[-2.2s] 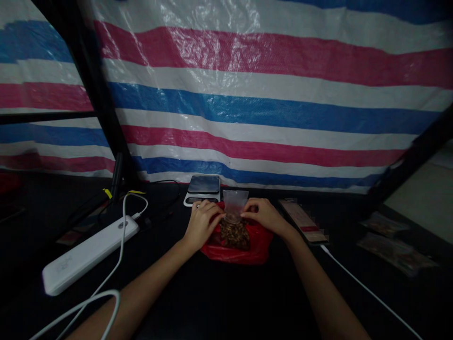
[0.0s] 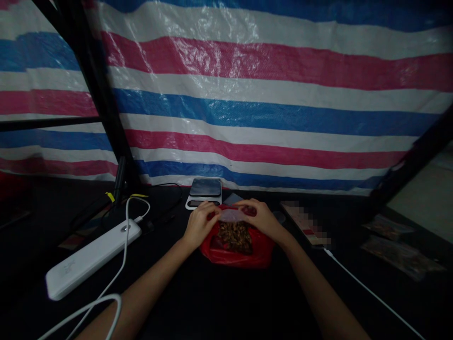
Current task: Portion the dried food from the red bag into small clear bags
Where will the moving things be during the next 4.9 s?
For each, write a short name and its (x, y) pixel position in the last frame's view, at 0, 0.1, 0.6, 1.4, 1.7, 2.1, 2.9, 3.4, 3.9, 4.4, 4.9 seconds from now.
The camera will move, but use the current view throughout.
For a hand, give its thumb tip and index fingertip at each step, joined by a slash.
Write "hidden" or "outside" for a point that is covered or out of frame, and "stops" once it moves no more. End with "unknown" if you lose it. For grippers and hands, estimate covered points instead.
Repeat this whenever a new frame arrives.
small clear zip bag: (231, 215) (235, 220) (233, 222) (238, 224) (238, 224) (233, 221) (233, 221) (226, 220) (229, 229) stops
left hand: (223, 215)/(222, 217) (223, 216)/(225, 218) (221, 217)/(226, 219) (226, 223)/(231, 223) (225, 227)/(228, 230) (226, 226)/(230, 230) (234, 230)/(235, 229) (238, 230)/(241, 221) (238, 227)/(240, 222) (239, 226)/(234, 234) (239, 225)/(233, 236)
right hand: (240, 215)/(234, 205) (240, 216)/(233, 211) (238, 217)/(231, 207) (239, 216)/(236, 212) (237, 217)/(234, 207) (242, 225)/(235, 203) (235, 214)/(226, 210) (230, 214)/(222, 211) (228, 219)/(220, 207) (232, 219)/(218, 211) (233, 221)/(218, 213)

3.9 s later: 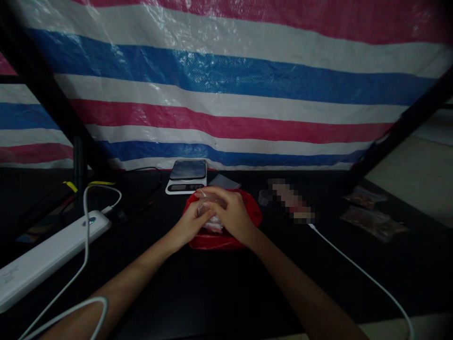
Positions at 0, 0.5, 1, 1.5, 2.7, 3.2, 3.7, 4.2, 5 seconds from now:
small clear zip bag: (211, 213) (210, 216) (208, 214) (212, 214) (219, 219) (217, 211) (209, 209) (230, 174) (224, 181)
left hand: (220, 211)/(224, 205) (222, 210)/(217, 218) (221, 209)/(216, 220) (219, 209)/(217, 219) (217, 207)/(229, 226) (211, 200)/(216, 217) (201, 193)/(202, 197) (175, 177)/(175, 188) (181, 181)/(184, 195)
right hand: (209, 203)/(198, 190) (214, 203)/(196, 195) (215, 204)/(197, 198) (213, 205)/(198, 202) (212, 196)/(206, 193) (227, 186)/(220, 181) (215, 215)/(218, 218) (236, 176)/(237, 181) (235, 175)/(237, 175)

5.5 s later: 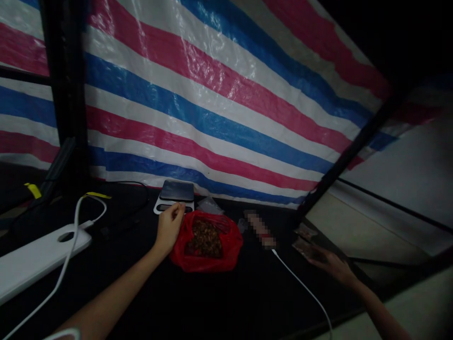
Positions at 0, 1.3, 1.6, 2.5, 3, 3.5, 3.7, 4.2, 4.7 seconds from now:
small clear zip bag: (308, 250) (218, 206) (197, 203) (204, 218) (204, 220) (203, 221) (203, 222) (197, 214) (157, 192)
left hand: (186, 206)/(181, 219) (213, 220)/(214, 226) (200, 214)/(199, 221) (209, 233)/(209, 237) (210, 233)/(211, 235) (209, 234)/(211, 234) (209, 235)/(211, 235) (202, 220)/(202, 222) (165, 193)/(165, 194)
right hand: (312, 257)/(312, 246) (227, 201)/(222, 196) (228, 205)/(224, 198) (213, 226)/(208, 225) (214, 227)/(209, 227) (214, 228)/(208, 228) (214, 228)/(209, 228) (216, 222)/(210, 210) (190, 234)/(188, 211)

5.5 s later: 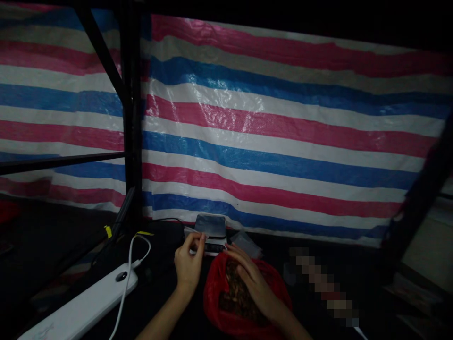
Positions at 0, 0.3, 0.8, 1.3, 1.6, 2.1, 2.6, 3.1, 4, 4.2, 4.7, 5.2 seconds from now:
small clear zip bag: (193, 235) (192, 236) (205, 244) (224, 253) (230, 249) (224, 247) (229, 249) (230, 252) (228, 251) (230, 253) stops
left hand: (204, 237)/(203, 242) (205, 239)/(204, 244) (215, 249)/(214, 255) (234, 272)/(240, 270) (238, 275)/(243, 271) (234, 271)/(238, 267) (238, 271)/(243, 273) (236, 272)/(243, 272) (234, 264)/(237, 270) (235, 267)/(236, 277) (236, 272)/(236, 280) (237, 277)/(238, 283)
right hand: (237, 264)/(227, 251) (235, 256)/(230, 272) (237, 260)/(232, 276) (237, 263)/(231, 252) (238, 264)/(233, 261) (237, 267)/(232, 264) (238, 268)/(235, 265) (240, 270)/(235, 267) (241, 267)/(234, 259) (241, 267)/(235, 261) (241, 271)/(234, 263) (245, 269)/(238, 264)

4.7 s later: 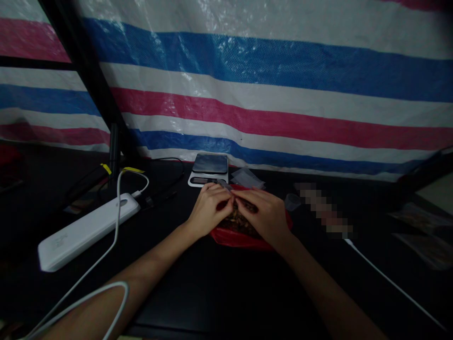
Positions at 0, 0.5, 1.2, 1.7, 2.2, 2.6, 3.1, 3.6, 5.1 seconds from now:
small clear zip bag: (225, 186) (227, 187) (242, 186) (235, 180) (238, 191) (246, 193) (248, 193) (246, 194) (243, 182)
left hand: (233, 201)/(233, 207) (234, 205)/(235, 209) (241, 206)/(238, 215) (229, 183)/(231, 178) (238, 196)/(237, 189) (238, 198)/(239, 192) (238, 200)/(238, 200) (240, 201)/(238, 196) (231, 190)/(229, 193)
right hand: (239, 200)/(232, 193) (243, 198)/(236, 194) (256, 185)/(250, 182) (245, 194)/(239, 188) (250, 194)/(241, 179) (256, 183)/(249, 180) (257, 182)/(252, 180) (257, 181)/(247, 181) (249, 193)/(249, 188)

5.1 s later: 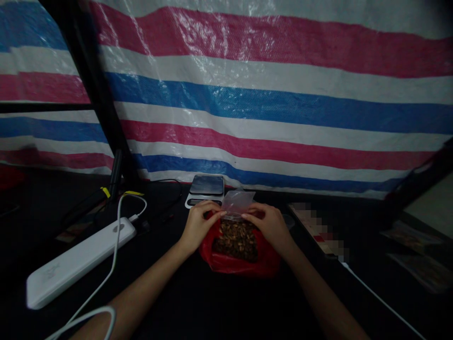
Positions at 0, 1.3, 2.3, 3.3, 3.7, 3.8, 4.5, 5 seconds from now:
small clear zip bag: (237, 203) (241, 202) (235, 202) (235, 203) (239, 219) (242, 225) (246, 238) (245, 241)
left hand: (226, 212)/(224, 214) (223, 209)/(225, 210) (225, 211)/(226, 213) (227, 216)/(228, 217) (228, 221)/(232, 222) (228, 222)/(232, 222) (233, 228)/(238, 228) (232, 233)/(234, 236)
right hand: (244, 214)/(244, 209) (248, 211)/(248, 210) (241, 214)/(241, 213) (241, 215)/(240, 215) (241, 217)/(238, 218) (242, 218)/(237, 219) (245, 217)/(238, 216) (243, 223)/(242, 222)

